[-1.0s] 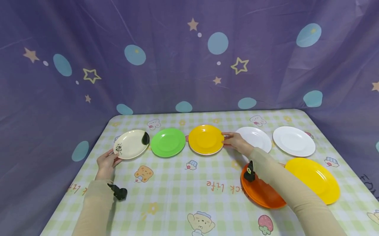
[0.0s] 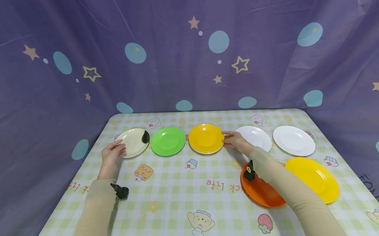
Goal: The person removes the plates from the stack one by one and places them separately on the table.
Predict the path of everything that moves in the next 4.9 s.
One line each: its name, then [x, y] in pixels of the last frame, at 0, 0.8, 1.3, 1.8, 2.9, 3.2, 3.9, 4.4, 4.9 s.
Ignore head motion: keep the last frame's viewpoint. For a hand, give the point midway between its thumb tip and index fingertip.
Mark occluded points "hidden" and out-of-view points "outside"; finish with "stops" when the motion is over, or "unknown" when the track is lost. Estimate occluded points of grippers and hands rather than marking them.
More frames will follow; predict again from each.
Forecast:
left hand: [119, 142] [148, 137] [163, 136] [175, 137] [185, 138] stops

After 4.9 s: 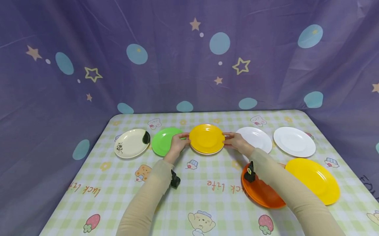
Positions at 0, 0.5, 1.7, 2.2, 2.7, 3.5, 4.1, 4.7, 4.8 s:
yellow plate: [207, 138] [207, 139] [201, 139] [196, 141] [186, 144] [169, 148] [157, 155] [147, 162] [145, 164]
left hand: [186, 137] [186, 136] [180, 138] [174, 139] [164, 142] [146, 147] [135, 152] [125, 156] [124, 157]

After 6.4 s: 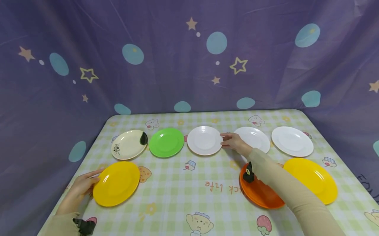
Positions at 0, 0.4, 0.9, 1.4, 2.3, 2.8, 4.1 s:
left hand: [97, 175] [95, 176] [95, 176] [96, 175] [123, 153] [145, 147] [181, 142]

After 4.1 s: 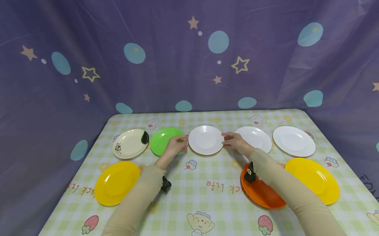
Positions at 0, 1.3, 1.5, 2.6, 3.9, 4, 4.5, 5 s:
white plate: [206, 140] [206, 139] [206, 140] [207, 139] [200, 144] [199, 144] [194, 149] [189, 156]
left hand: [182, 141] [188, 140] [187, 140] [187, 140] [178, 144] [177, 144] [172, 145] [167, 150]

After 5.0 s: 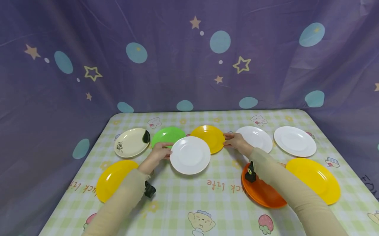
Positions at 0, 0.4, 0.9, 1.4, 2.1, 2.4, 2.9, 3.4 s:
white plate: [190, 155] [186, 162] [179, 168] [172, 173] [166, 177] stops
left hand: [168, 149] [165, 152] [160, 155] [154, 159] [150, 162] stops

